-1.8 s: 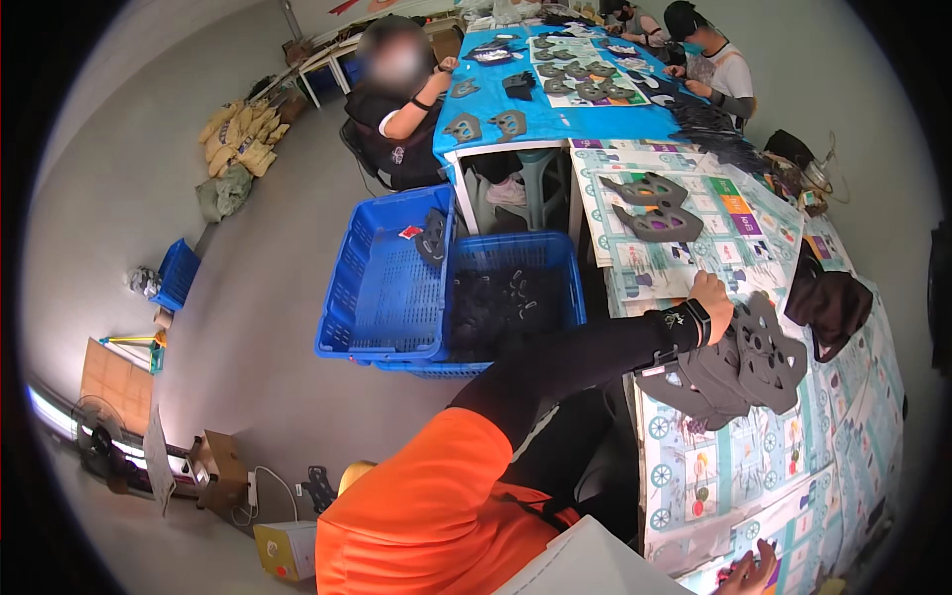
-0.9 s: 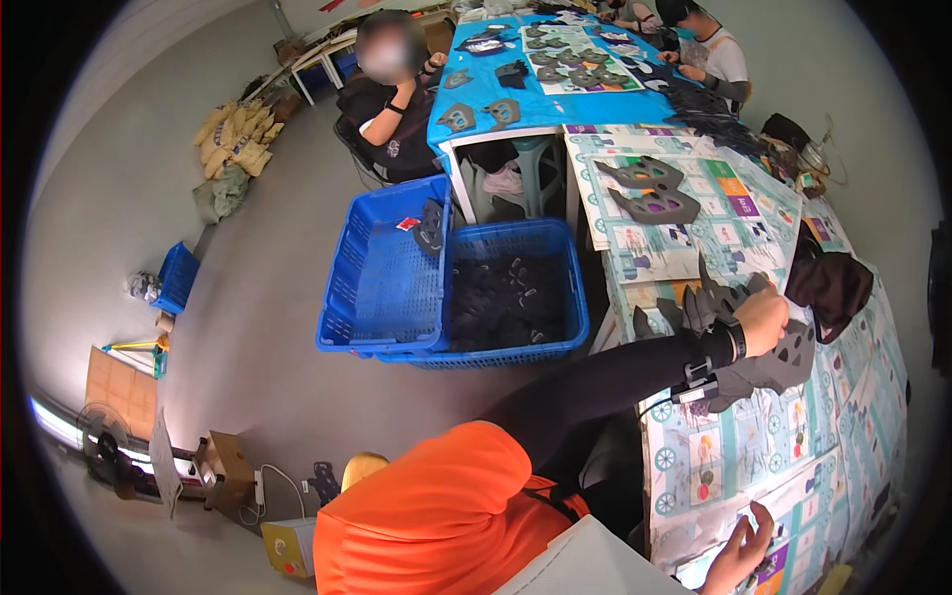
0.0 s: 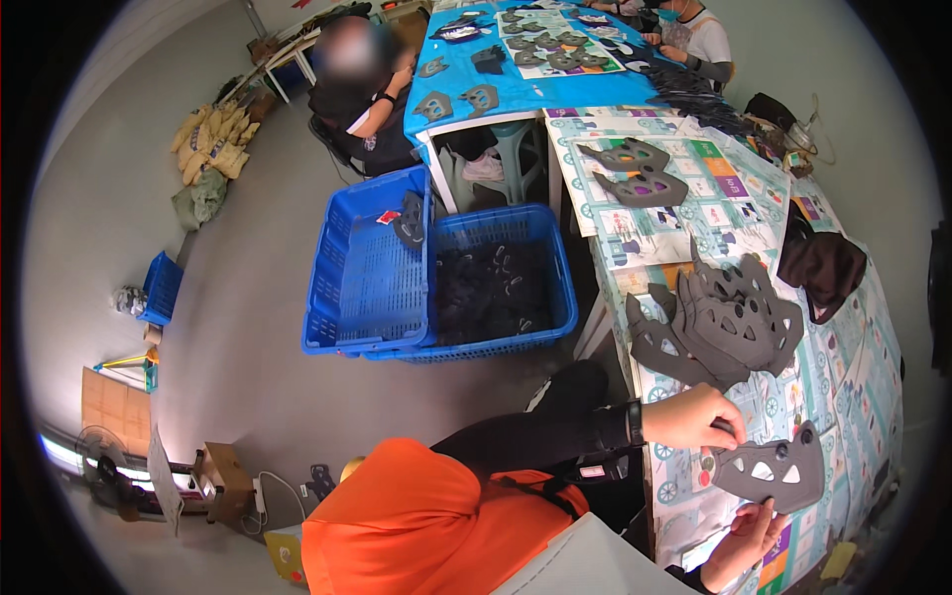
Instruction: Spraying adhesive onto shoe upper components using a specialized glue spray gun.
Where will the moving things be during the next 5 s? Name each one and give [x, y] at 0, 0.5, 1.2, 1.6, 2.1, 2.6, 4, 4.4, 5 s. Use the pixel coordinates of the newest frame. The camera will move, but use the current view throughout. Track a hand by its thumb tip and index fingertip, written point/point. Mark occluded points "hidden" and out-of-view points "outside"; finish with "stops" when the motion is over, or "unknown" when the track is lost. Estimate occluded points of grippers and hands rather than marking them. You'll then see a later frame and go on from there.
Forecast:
gray shoe upper with cutouts: [771, 470] [757, 468] [723, 459] [724, 464] [725, 478] [723, 466] [711, 453] [720, 462] [738, 466]
left hand: [730, 450]/[737, 444] [601, 240]/[583, 177] [550, 256]/[525, 213] [595, 215]/[547, 178] [598, 268]/[566, 197] [484, 197]/[496, 204] [627, 431]/[646, 420] [659, 456]/[658, 446] [697, 445]/[704, 436]
right hand: [770, 504]/[774, 490] [767, 499]/[772, 489] [737, 489]/[744, 474] [740, 491]/[750, 476] [740, 505]/[746, 492] [732, 498]/[740, 485] [723, 484]/[722, 484] [727, 495]/[730, 496] [768, 499]/[779, 487]

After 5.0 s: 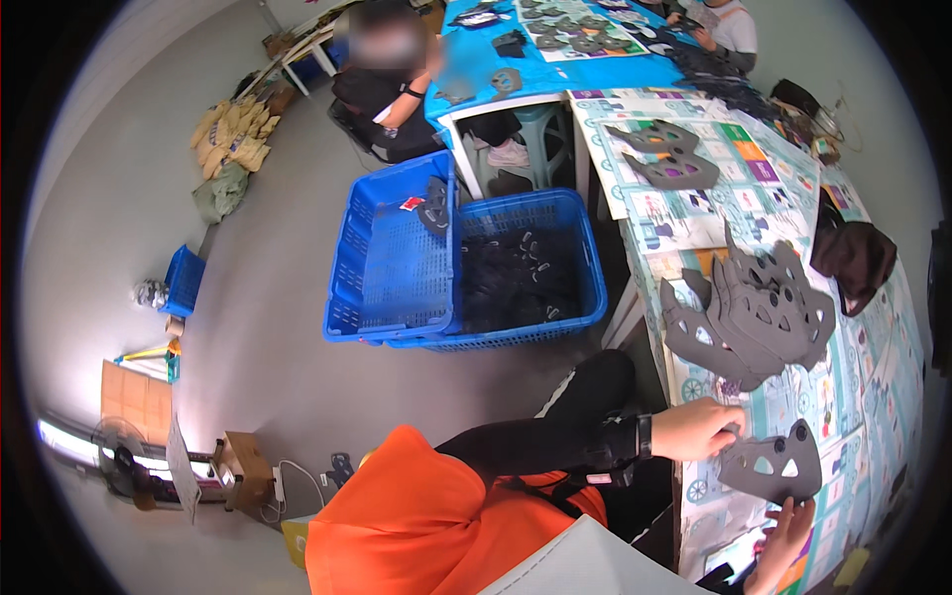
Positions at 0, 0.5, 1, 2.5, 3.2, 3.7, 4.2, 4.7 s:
black and red glue spray gun: hidden [774, 546] [775, 550] [752, 504] [768, 515] [783, 519] [797, 508] [792, 500]
left hand: [730, 442]/[738, 432] [725, 427]/[737, 414] [743, 435]/[756, 425] [723, 437]/[733, 432] stops

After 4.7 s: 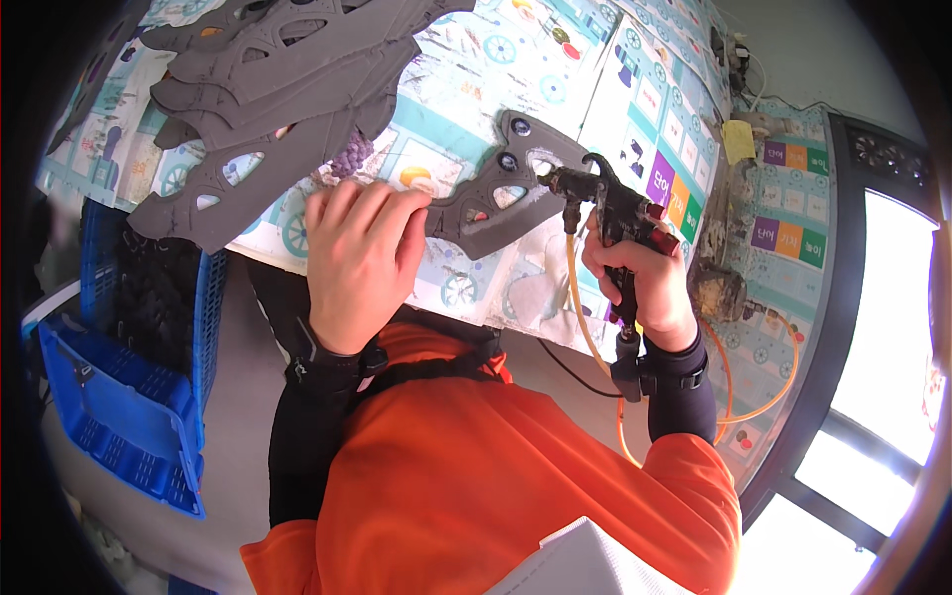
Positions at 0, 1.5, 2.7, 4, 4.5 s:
gray shoe upper with cutouts: [292, 37] [292, 37] [292, 37] [292, 37] [308, 26]
black and red glue spray gun: [620, 210] [583, 254] [638, 230] [632, 218] [672, 252]
right hand: [605, 249]/[594, 226] [576, 299]/[564, 276] [626, 216]/[671, 191] [630, 238]/[643, 226] [664, 274]/[658, 246]

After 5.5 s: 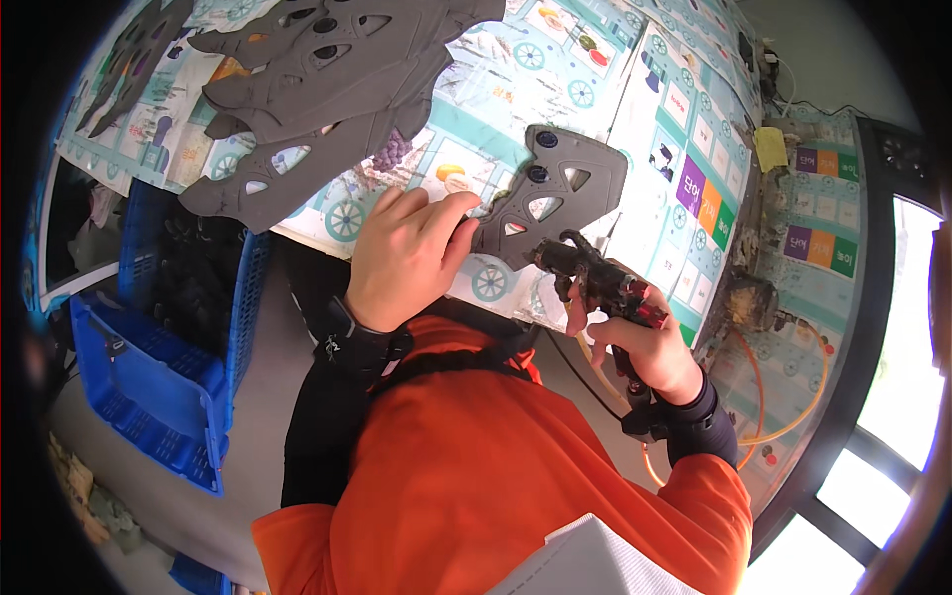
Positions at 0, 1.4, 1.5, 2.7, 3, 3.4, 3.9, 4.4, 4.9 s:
black and red glue spray gun: [604, 281] [623, 272] [624, 272] [656, 220] [642, 221] [644, 246] [625, 243] [618, 270] [601, 264]
right hand: [592, 327]/[575, 278] [606, 310]/[600, 294] [609, 308]/[602, 292] [638, 255]/[632, 239] [625, 257]/[617, 236] [626, 277]/[621, 259] [609, 279]/[601, 255] [599, 312]/[589, 284] [589, 306]/[579, 286]

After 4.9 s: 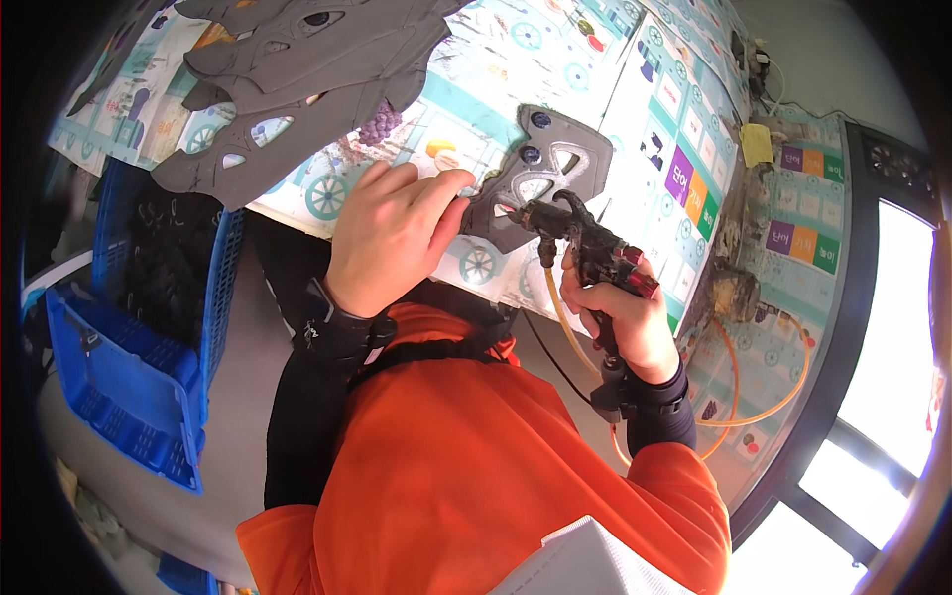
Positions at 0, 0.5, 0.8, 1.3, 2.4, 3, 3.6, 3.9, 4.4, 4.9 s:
gray shoe upper with cutouts: [540, 178] [542, 182] [544, 182] [517, 88] hidden hidden hidden hidden hidden hidden
gray shoe upper with cutouts: [320, 25] [320, 25] [320, 25] [320, 25] [320, 25] [320, 25] [320, 25] [328, 15] [343, 8] [645, 126]
black and red glue spray gun: [595, 248] [626, 274] [675, 217] [640, 199] [645, 213] [644, 215] [664, 215] [760, 251] [778, 261] [757, 280]
left hand: [458, 203]/[468, 180] [462, 201]/[469, 178] [441, 209]/[430, 185] [385, 168]/[380, 150] unknown
right hand: [582, 291]/[571, 270] [611, 312]/[604, 261] [660, 241]/[679, 215] [628, 222]/[665, 196] [638, 250]/[666, 213] [640, 252]/[666, 212] [652, 242]/[678, 213] [748, 266]/[754, 242] [771, 277]/[759, 242] [744, 304]/[729, 254]

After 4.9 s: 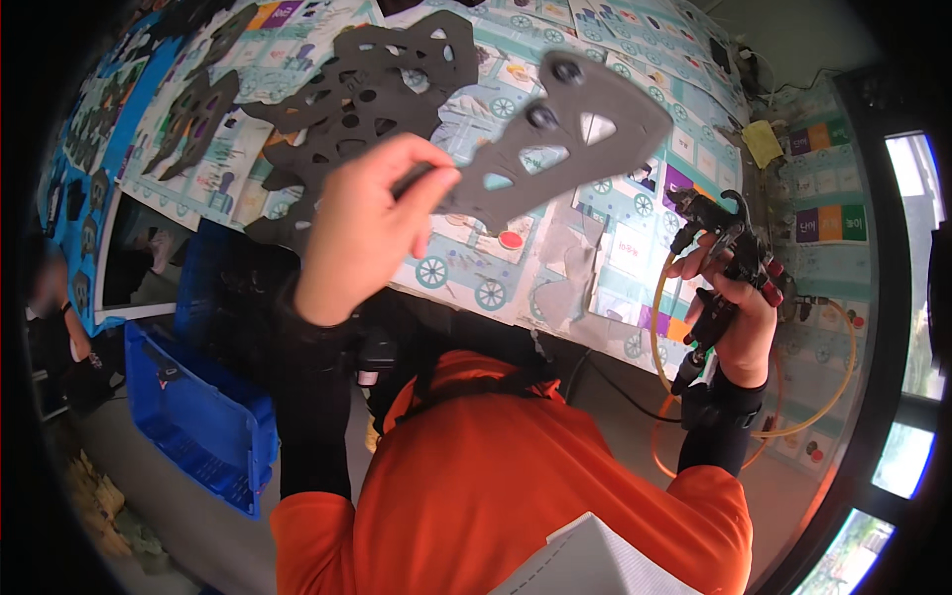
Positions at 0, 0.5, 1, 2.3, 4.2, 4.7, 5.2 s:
gray shoe upper with cutouts: [558, 146] [539, 210] stops
black and red glue spray gun: [735, 248] [604, 270] [583, 271] [606, 256] [619, 228] [615, 236] [590, 243]
left hand: [447, 181]/[447, 178] [476, 239]/[469, 216] stops
right hand: [725, 274]/[702, 235] [603, 310]/[578, 275] [570, 308]/[555, 276] [594, 291]/[587, 275] [605, 261]/[598, 247] [601, 270]/[596, 256] [581, 276]/[573, 265]

